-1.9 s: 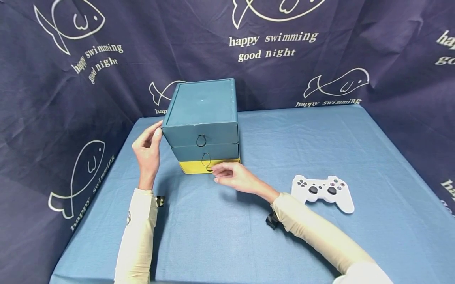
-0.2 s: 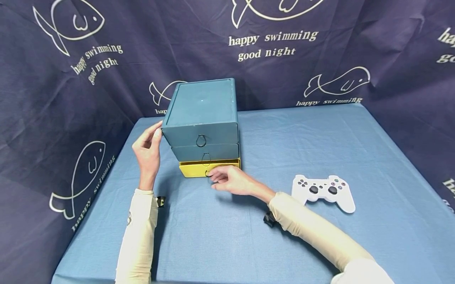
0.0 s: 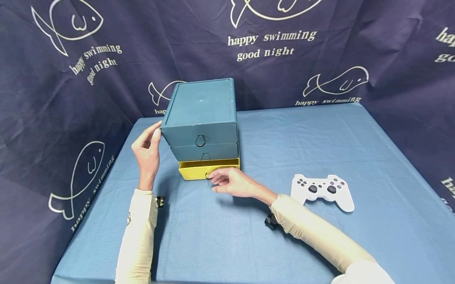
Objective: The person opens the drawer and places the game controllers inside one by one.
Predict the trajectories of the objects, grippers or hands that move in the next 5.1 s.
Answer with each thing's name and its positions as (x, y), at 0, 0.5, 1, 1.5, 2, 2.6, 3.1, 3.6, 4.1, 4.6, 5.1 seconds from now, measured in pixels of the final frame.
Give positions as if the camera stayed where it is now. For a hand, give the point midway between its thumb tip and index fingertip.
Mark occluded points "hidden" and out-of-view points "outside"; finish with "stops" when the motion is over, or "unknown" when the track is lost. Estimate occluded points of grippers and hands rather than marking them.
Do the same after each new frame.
yellow drawer: (203, 172) (204, 178) (205, 185) (206, 188) (205, 190) stops
right hand: (214, 185) (214, 195) (214, 204) (214, 208) (213, 211) (214, 213) (218, 214) (236, 217) (255, 213) (285, 213) (316, 205)

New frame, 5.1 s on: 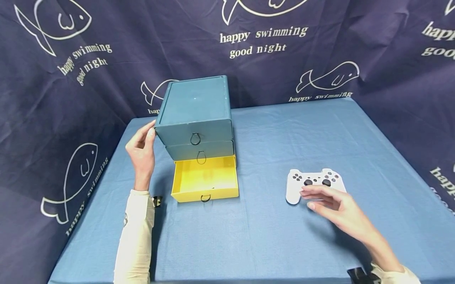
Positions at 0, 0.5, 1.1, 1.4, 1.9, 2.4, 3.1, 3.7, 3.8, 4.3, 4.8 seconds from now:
white game controller: (316, 181) (316, 181) (316, 181) (316, 181) (316, 181) (316, 181) (316, 181) (315, 181) (315, 181) (312, 179) (304, 176)
right hand: (311, 199) (342, 191) (349, 182) (346, 181) (343, 182) (340, 182) (335, 183) (336, 184) (335, 183) (334, 182) (327, 179)

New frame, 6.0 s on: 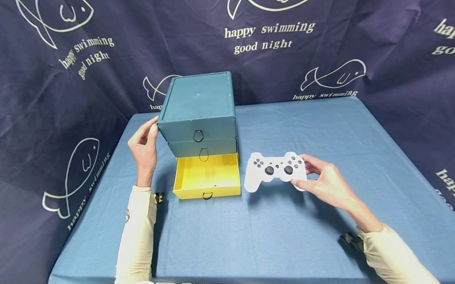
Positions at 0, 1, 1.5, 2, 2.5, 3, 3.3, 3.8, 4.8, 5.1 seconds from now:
white game controller: (277, 167) (246, 162) (238, 162) (234, 161) (230, 160) (225, 160) (222, 160) (218, 161) (211, 166) (210, 167)
right hand: (298, 171) (268, 165) (260, 164) (258, 162) (254, 162) (248, 162) (246, 162) (241, 162) (232, 168) (230, 169)

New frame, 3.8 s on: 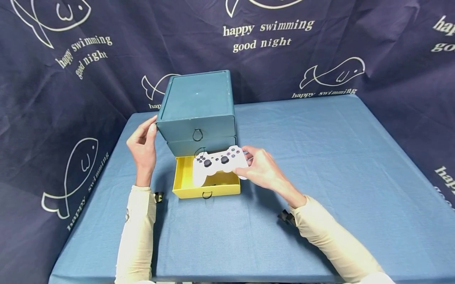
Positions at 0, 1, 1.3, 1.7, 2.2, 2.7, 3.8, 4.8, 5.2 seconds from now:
white game controller: (217, 160) (211, 165) (210, 166) (209, 167) (207, 168) stops
right hand: (241, 161) (231, 167) (229, 168) (228, 168) (227, 170) (226, 170) (227, 171) (217, 206) (214, 207)

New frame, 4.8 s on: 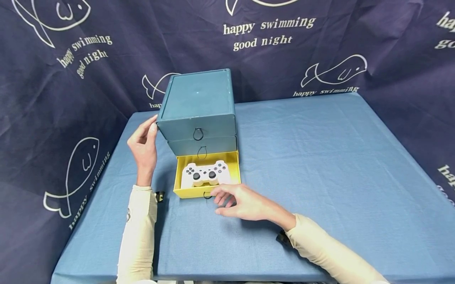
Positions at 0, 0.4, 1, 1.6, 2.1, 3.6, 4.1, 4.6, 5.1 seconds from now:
yellow drawer: (205, 190) (205, 190) (203, 190) (202, 190) (201, 188) (202, 170) (201, 167) (201, 163) (201, 161)
right hand: (218, 205) (215, 206) (212, 205) (211, 205) (210, 201) (210, 180) (209, 176) (209, 173) (209, 169)

